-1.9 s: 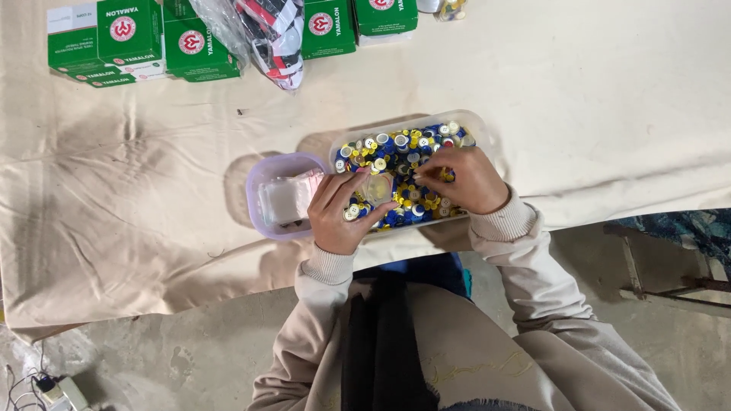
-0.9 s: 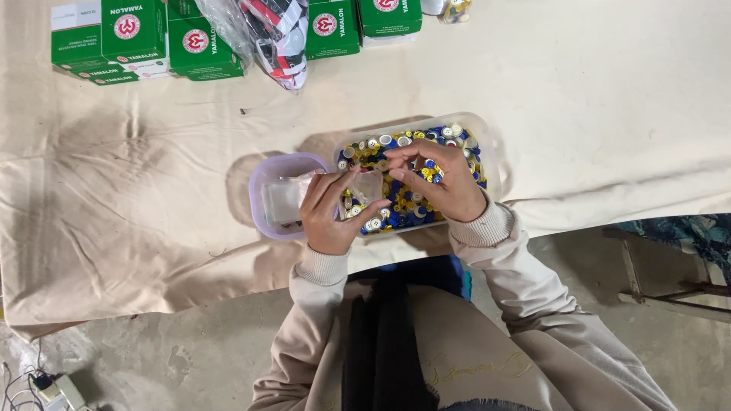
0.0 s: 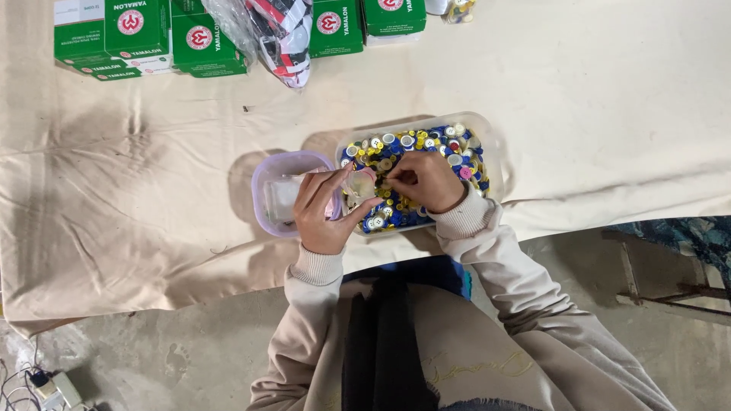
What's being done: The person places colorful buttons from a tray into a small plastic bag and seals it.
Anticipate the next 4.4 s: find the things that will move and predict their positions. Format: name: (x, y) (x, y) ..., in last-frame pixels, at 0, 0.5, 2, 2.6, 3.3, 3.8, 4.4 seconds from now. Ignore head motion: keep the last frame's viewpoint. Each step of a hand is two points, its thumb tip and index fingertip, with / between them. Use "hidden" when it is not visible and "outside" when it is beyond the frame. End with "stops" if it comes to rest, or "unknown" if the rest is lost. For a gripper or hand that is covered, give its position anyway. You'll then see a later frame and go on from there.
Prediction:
cream button: hidden hidden (387, 160) (383, 175) (343, 190) (347, 192) hidden
left hand: (378, 192)/(351, 169) (392, 195)/(368, 171) (376, 194)/(350, 172) (387, 195)/(364, 172) (367, 194)/(338, 171) (372, 195)/(343, 172) (384, 196)/(359, 172)
right hand: (389, 178)/(389, 178) (388, 180)/(386, 169) (387, 163)/(385, 155) (379, 177)/(376, 161) (367, 175)/(363, 175) (375, 169)/(375, 164) (376, 177)/(371, 169)

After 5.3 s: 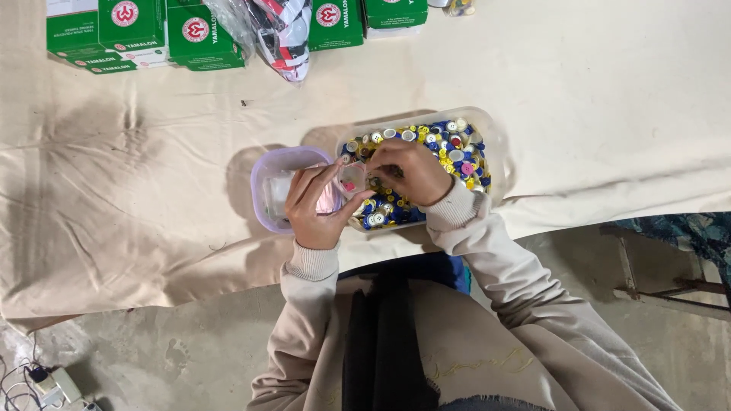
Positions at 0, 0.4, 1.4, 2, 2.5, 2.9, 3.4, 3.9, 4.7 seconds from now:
left hand: (371, 187)/(341, 163) (368, 188)/(338, 166) (381, 193)/(355, 168) (370, 190)/(341, 165) (369, 190)/(340, 168) (370, 192)/(341, 168) (383, 191)/(357, 170) (373, 191)/(343, 167) (382, 194)/(357, 170)
right hand: (371, 169)/(364, 168) (367, 171)/(366, 173) (375, 174)/(375, 175) (380, 163)/(374, 152) (380, 175)/(377, 175) (391, 162)/(388, 159) (376, 174)/(373, 166) (386, 178)/(387, 171) (391, 182)/(386, 167)

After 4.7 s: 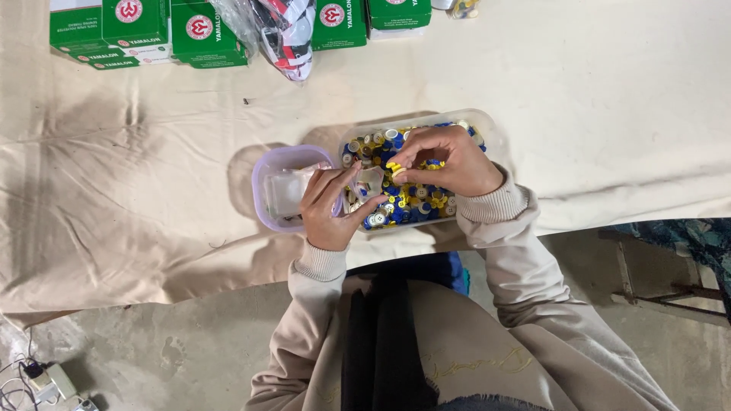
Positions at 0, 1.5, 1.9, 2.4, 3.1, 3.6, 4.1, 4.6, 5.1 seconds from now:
small clear zip bag: (364, 186) (363, 185) (351, 178) (355, 181) (367, 186) (366, 185) (366, 185) (350, 178) (352, 180)
small yellow button: (395, 168) (365, 191) (353, 186) (356, 188) hidden hidden hidden hidden hidden
yellow button: hidden hidden hidden hidden (375, 175) (379, 171) (369, 191) (353, 186) (355, 188)
left hand: (384, 192)/(359, 167) (382, 191)/(356, 165) (369, 187)/(340, 164) (372, 190)/(345, 166) (388, 191)/(367, 166) (388, 191)/(366, 166) (386, 189)/(363, 167) (367, 186)/(340, 163) (370, 187)/(341, 166)
right hand: (393, 180)/(388, 165) (384, 155)/(382, 134) (371, 190)/(364, 175) (382, 167)/(383, 157) (380, 179)/(377, 164) (382, 177)/(381, 165) (375, 178)/(366, 143) (368, 183)/(364, 168) (368, 178)/(371, 175)

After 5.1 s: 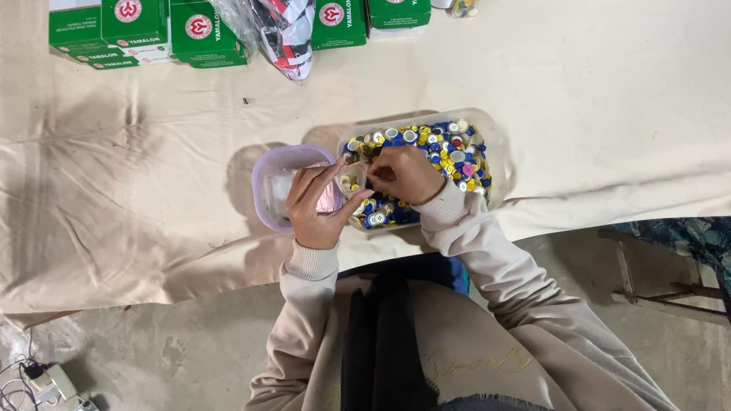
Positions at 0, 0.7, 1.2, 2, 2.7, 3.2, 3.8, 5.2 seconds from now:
small clear zip bag: (352, 179) (366, 186) (367, 187) (344, 180) (345, 181) (363, 186) stops
large pale yellow button: hidden (377, 173) (368, 190) (341, 187) (343, 188) hidden hidden hidden
white-rimmed button: hidden hidden hidden hidden hidden (385, 168) hidden (364, 186)
left hand: (369, 187)/(341, 166) (387, 191)/(362, 171) (388, 190)/(365, 167) (363, 188)/(333, 164) (363, 189)/(335, 167) (386, 193)/(361, 169) (381, 190)/(358, 165) (379, 192)/(353, 168)
right hand: (368, 178)/(371, 174) (385, 176)/(385, 167) (382, 177)/(387, 169) (359, 178)/(357, 176) (367, 183)/(370, 181) (382, 174)/(384, 165) (378, 169)/(373, 150) (388, 155)/(388, 142)

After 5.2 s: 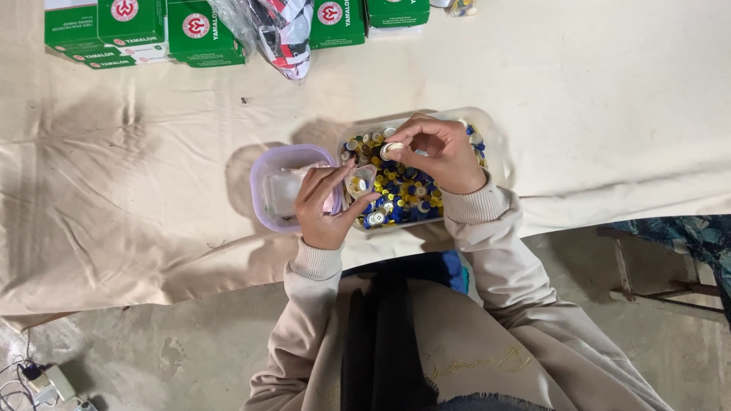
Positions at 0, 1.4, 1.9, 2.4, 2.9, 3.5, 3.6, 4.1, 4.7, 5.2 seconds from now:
small clear zip bag: (360, 183) (355, 176) (354, 174) (362, 182) (360, 184) (376, 170) (385, 164) (391, 179) (389, 167) (401, 143)
large cream button: (392, 150) (355, 174) (352, 173) (364, 183) hidden hidden hidden hidden hidden hidden
left hand: (378, 190)/(351, 166) (370, 184)/(343, 161) (368, 184)/(342, 160) (379, 192)/(358, 169) (379, 180)/(355, 154) (383, 166)/(363, 134) (363, 159)/(369, 138) (375, 163)/(359, 124) (372, 165)/(370, 186) (373, 149)/(376, 156)
right hand: (386, 153)/(386, 140) (374, 171)/(367, 168) (353, 204)/(359, 194) (386, 168)/(387, 152) (392, 170)/(388, 154) (384, 169)/(380, 169) (391, 156)/(388, 156) (390, 161)/(394, 155) (390, 150)/(393, 149) (405, 144)/(402, 143)

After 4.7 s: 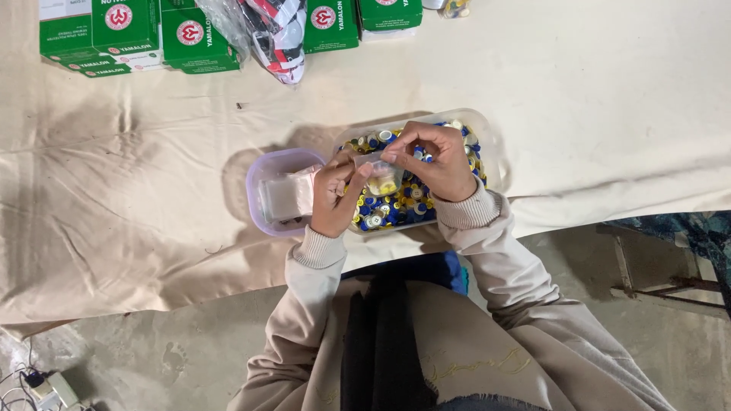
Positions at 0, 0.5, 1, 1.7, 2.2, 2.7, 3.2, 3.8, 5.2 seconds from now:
small clear zip bag: (379, 172) (389, 148) outside outside outside outside stops
empty clear zip bags: hidden hidden hidden hidden hidden (310, 178) (341, 173) (367, 171) (365, 163)
left hand: (366, 169)/(364, 190) (366, 153)/(369, 160) (269, 165)/(284, 145) (253, 167)/(268, 157) (300, 186)/(303, 163) (296, 168)/(296, 160) (341, 168)/(347, 170) (386, 167)/(378, 172) (335, 173)/(312, 147)
right hand: (383, 154)/(386, 152) (399, 147)/(396, 146) outside (434, 15)/outside (437, 16)/outside (489, 20)/outside (424, 139)/(414, 129) (390, 172)/(389, 168) (393, 166)/(397, 158)

